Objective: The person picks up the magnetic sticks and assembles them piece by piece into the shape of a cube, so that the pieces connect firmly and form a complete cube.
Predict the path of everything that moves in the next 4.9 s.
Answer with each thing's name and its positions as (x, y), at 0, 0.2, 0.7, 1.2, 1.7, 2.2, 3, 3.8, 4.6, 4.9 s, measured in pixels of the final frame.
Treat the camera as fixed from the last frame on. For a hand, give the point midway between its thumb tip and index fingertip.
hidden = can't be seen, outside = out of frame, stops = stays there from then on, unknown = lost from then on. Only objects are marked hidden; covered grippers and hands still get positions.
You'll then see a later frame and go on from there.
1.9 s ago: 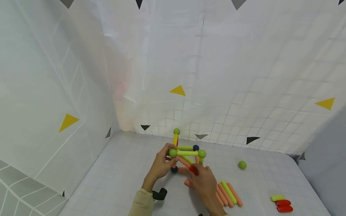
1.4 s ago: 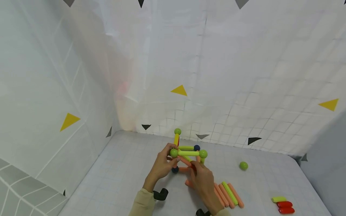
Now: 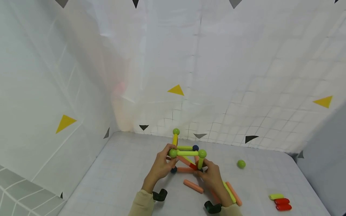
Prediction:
magnetic stick-and-ball cube frame: (187, 155) (187, 155) (188, 154) (190, 153) (193, 153) stops
long salmon magnetic stick: (193, 186) (193, 186) (193, 186) (193, 186) (192, 186) (192, 186) (200, 167) (195, 159) (195, 156) (194, 156)
left hand: (182, 154) (182, 154) (177, 158) (176, 159) (181, 160) (185, 150) (187, 154) (188, 154) (189, 155) (192, 156)
right hand: (199, 169) (199, 169) (199, 169) (197, 170) (184, 171) (194, 189) (206, 168) (201, 157) (202, 154) (206, 152)

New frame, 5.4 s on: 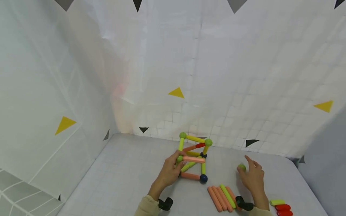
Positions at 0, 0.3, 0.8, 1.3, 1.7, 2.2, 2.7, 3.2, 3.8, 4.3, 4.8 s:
green magnetic ball: (242, 168) (241, 168) (236, 166) (219, 162) (210, 162) stops
long salmon magnetic stick: (215, 199) (215, 199) (215, 199) (215, 199) (215, 199) (215, 199) (215, 199) (215, 199) (215, 199) (215, 199) (209, 188)

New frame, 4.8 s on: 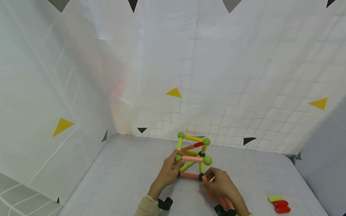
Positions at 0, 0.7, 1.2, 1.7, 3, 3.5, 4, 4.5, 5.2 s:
long salmon magnetic stick: (208, 187) (205, 171) stops
short lime magnetic stick: (275, 199) (275, 199) (275, 199) (275, 199) hidden (264, 191) (218, 180) (188, 169) (185, 167)
left hand: (189, 158) (189, 159) (189, 159) (189, 158) (190, 159) (189, 158) (183, 153) stops
right hand: (207, 181) (209, 166) (208, 170) (209, 174) unknown

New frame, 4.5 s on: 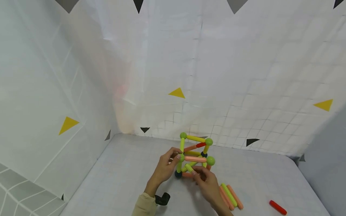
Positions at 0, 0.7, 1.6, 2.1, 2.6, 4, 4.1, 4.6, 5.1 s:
long salmon magnetic stick: (227, 200) (227, 200) (216, 193) (203, 191) (197, 183) (193, 171) (193, 172) (192, 169) (197, 172)
right hand: (195, 169) (196, 171) (218, 194) (203, 187) (195, 176) (194, 169) (194, 169) (193, 167) (211, 169)

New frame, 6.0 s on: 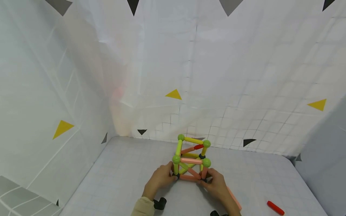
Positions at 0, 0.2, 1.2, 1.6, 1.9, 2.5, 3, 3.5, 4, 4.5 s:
long salmon magnetic stick: (191, 161) (191, 159) (181, 146) stops
green magnetic ball: (206, 163) (205, 164) (182, 157) stops
long salmon magnetic stick: (204, 172) (203, 174) (180, 166) (181, 166) (180, 166) (181, 166) (181, 166) (181, 166) (181, 167) hidden
long salmon magnetic stick: (235, 199) (235, 199) (235, 199) (235, 199) (235, 199) (232, 196) (230, 193) (230, 177) (207, 156) (193, 159)
left hand: (179, 175) (178, 171) (185, 165) (186, 168) (187, 168) (187, 166) (184, 154) (187, 157) stops
right hand: (204, 180) (202, 182) (211, 172) (208, 171) (208, 171) (217, 175) (230, 194) (229, 174) (210, 156) (195, 160)

